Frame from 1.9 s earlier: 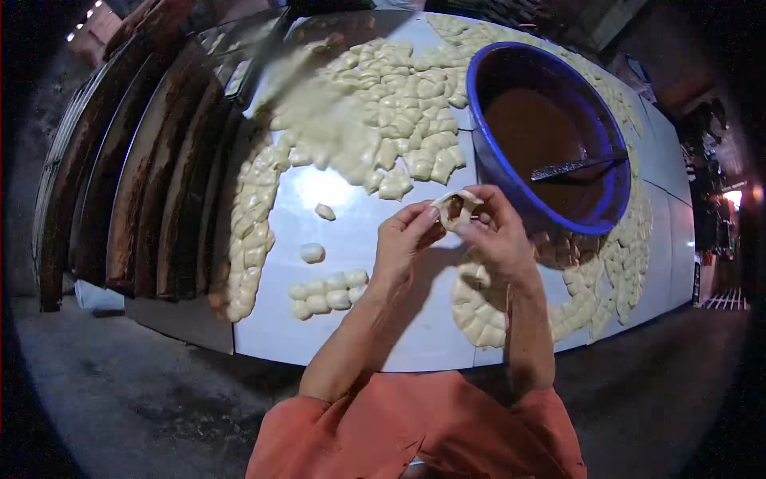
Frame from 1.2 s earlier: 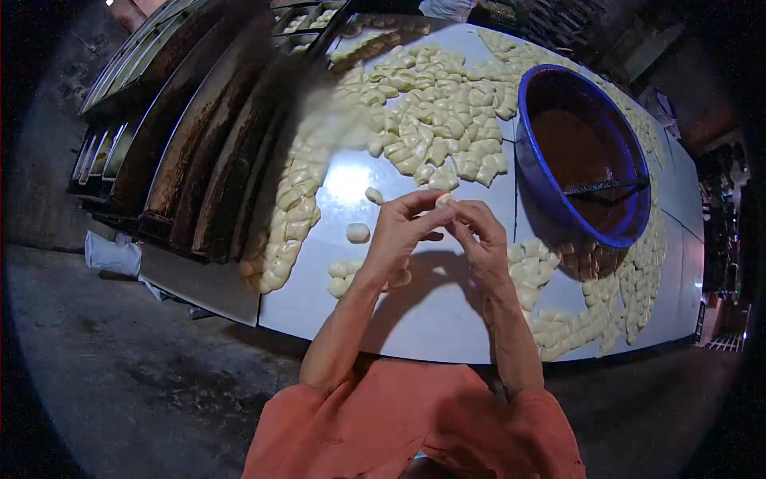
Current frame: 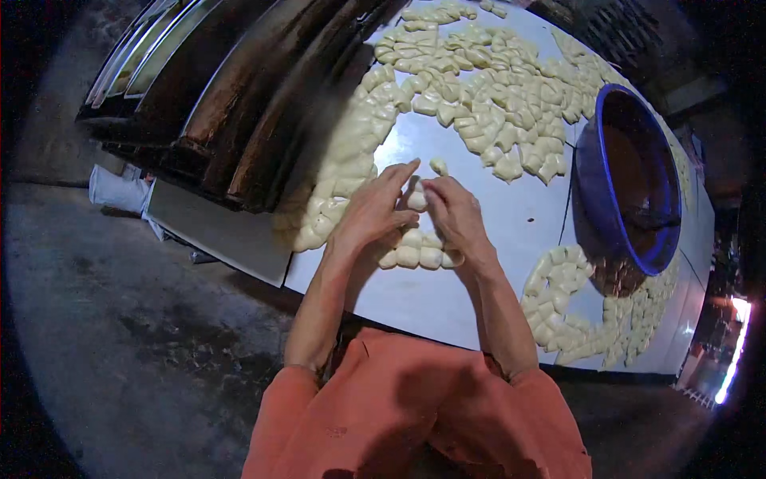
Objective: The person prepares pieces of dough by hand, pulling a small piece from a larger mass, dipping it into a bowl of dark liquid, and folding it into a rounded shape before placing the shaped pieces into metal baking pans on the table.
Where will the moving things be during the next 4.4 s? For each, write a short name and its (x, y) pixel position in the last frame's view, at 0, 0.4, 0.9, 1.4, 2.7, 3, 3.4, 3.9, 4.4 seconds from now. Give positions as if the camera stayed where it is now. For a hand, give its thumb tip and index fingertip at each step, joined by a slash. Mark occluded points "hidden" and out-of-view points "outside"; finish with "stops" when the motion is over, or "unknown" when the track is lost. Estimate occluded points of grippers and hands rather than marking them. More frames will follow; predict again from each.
filled dough piece: hidden hidden hidden hidden (604, 293) (602, 289) (607, 281) (610, 198) (626, 208)
left hand: (415, 208)/(413, 164) (420, 222)/(421, 180) (505, 237)/(513, 205) (577, 264)/(591, 245) (603, 294)/(602, 280) (599, 285)/(610, 258) (615, 304)/(622, 247) (547, 230)/(546, 217) (569, 229)/(567, 224)
right hand: (432, 189)/(425, 180) (526, 238)/(521, 231) (589, 305)/(594, 300) (583, 275)/(592, 273) (611, 290)/(610, 280) (597, 293)/(606, 278) (605, 285)/(610, 264) (610, 191)/(608, 188) (632, 186)/(627, 187)

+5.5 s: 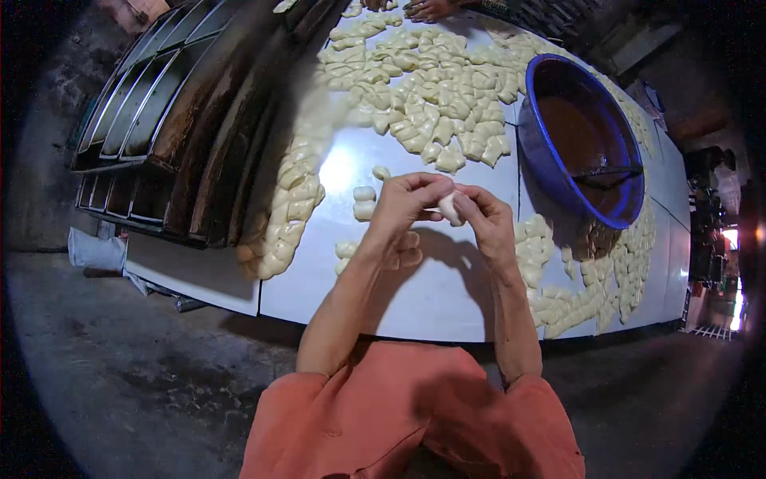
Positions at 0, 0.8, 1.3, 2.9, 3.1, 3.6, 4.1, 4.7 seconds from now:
filled dough piece: (451, 207) (431, 228) (400, 212) hidden hidden (388, 211) stops
filled dough piece: hidden hidden hidden (466, 184) (472, 191) (501, 204) (538, 221) (564, 182)
left hand: (445, 177)/(446, 179) (437, 227)/(442, 216) (374, 202)/(383, 195) (447, 182)/(457, 161) (449, 189)/(458, 182) (498, 215)/(498, 186) (555, 229)/(544, 170) (507, 220)/(502, 209)
right hand: (455, 199)/(448, 187) (438, 214)/(446, 212) (412, 215)/(410, 207) (461, 180)/(460, 176) (465, 189)/(472, 184) (504, 201)/(505, 190) (543, 215)/(545, 208) (558, 181)/(560, 181)

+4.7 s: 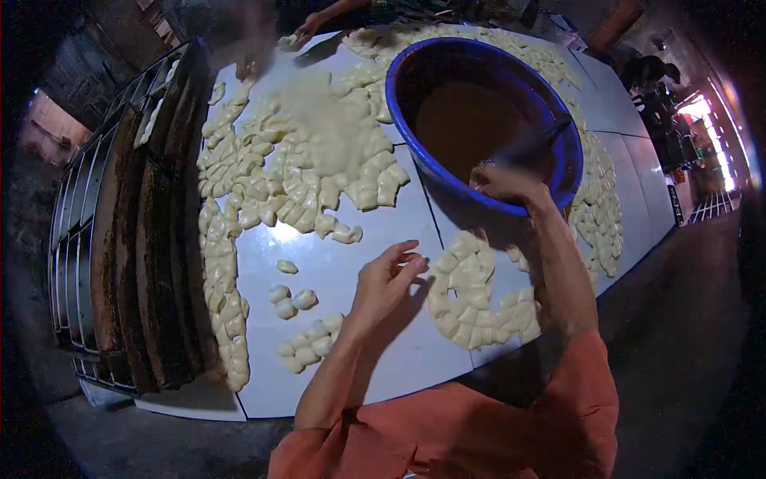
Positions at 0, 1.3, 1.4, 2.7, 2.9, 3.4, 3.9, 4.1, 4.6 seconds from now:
filled dough piece: (481, 177) (348, 249) (342, 244) (335, 280) (316, 286) (294, 286) stops
filled dough piece: hidden hidden hidden (345, 234) (345, 234) (345, 234) (342, 235) (344, 237) (364, 271)
left hand: (421, 261)/(418, 245) (341, 249)/(345, 238) (337, 249)/(338, 236) (335, 281)/(336, 262) (305, 277)/(312, 265) (291, 314)/(275, 279) (287, 310)/(266, 276) (295, 288)/(280, 267) (352, 276)/(347, 257)
right hand: (473, 180)/(477, 177) (355, 263)/(353, 235) (350, 258)/(346, 239) (327, 256)/(340, 257) (314, 291)/(313, 273) (303, 297)/(298, 274) (340, 245)/(339, 220) (348, 237)/(347, 228) (361, 271)/(358, 257)

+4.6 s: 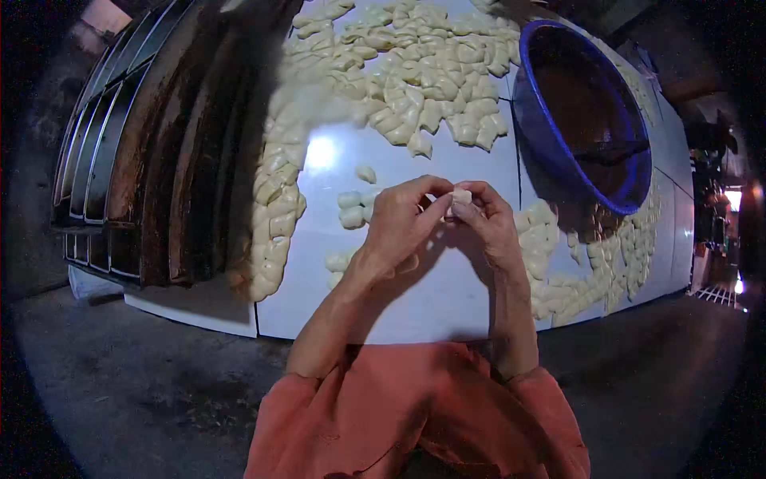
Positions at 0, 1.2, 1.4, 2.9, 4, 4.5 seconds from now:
filled dough piece: (460, 201) (456, 230) (516, 279) (508, 194) (561, 156) (523, 190)
small dough scrap: (366, 174) (456, 252) (470, 266) (465, 257) stops
left hand: (448, 202)/(444, 181) (435, 232)/(443, 207) (464, 268)/(474, 251) (493, 292)/(493, 270) (445, 266)/(444, 245) (506, 181)/(521, 188)
right hand: (458, 200)/(455, 186) (445, 229)/(443, 225) (515, 277)/(512, 268) (503, 198)/(505, 192) (558, 154)/(558, 154) (543, 154)/(535, 153)

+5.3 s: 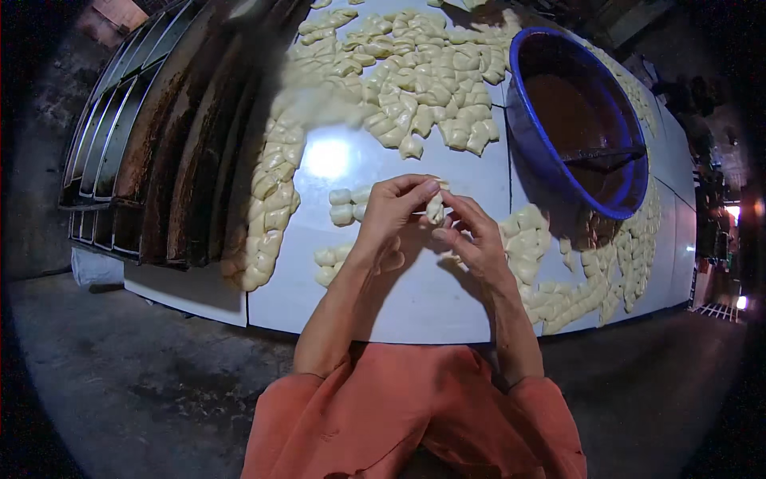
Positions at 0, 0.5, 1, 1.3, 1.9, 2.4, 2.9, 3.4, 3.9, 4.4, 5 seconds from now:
filled dough piece: (434, 207) (429, 222) (384, 206) stops
filled dough piece: (410, 146) (410, 146) (410, 146) (411, 147) (476, 219) (473, 262) (480, 284) (483, 264) (516, 252) (576, 157) (575, 182)
left hand: (439, 184)/(440, 184) (432, 217)/(437, 206) (365, 194)/(362, 176) (389, 206)/(384, 191) (453, 248)/(448, 222) (468, 264)/(475, 224) (461, 278)/(467, 266) (480, 289)/(472, 237) (522, 255)/(511, 201) (513, 233)/(508, 216) (535, 203)/(538, 202)
right hand: (444, 220)/(441, 202) (435, 211)/(442, 202) (396, 204)/(396, 193) (406, 154)/(413, 138) (484, 206)/(479, 199) (472, 257)/(470, 249) (492, 274)/(486, 276) (488, 263)/(486, 242) (502, 255)/(513, 239) (581, 148)/(576, 150) (588, 153)/(580, 154)

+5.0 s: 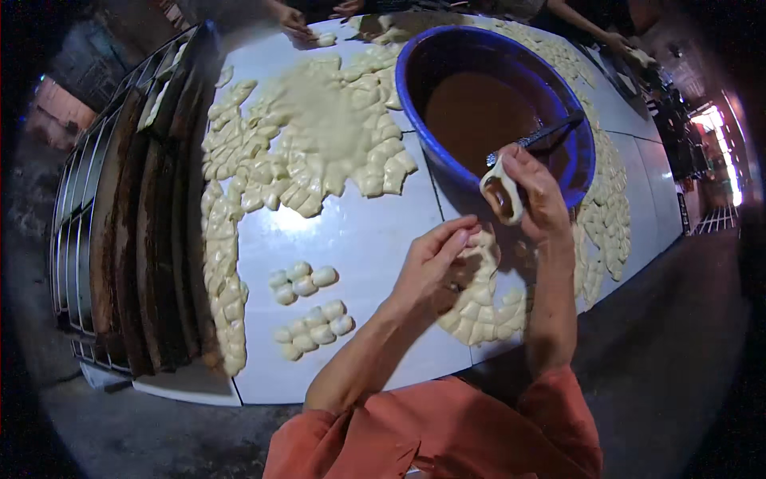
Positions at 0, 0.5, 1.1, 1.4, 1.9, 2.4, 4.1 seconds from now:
filled dough piece: (502, 194) (395, 251) (361, 270) (359, 279) (337, 297) (318, 257) (322, 257)
left hand: (463, 230)/(472, 223) (373, 242)/(381, 237) (351, 248)/(357, 238) (348, 268)/(356, 255) (324, 284)/(340, 270) (307, 271)/(302, 256) (394, 273)/(391, 217)
right hand: (508, 157)/(500, 159) (398, 268)/(399, 235) (371, 284)/(363, 254) (357, 282)/(363, 266) (342, 299)/(343, 277) (334, 247)/(330, 238) (438, 278)/(439, 262)

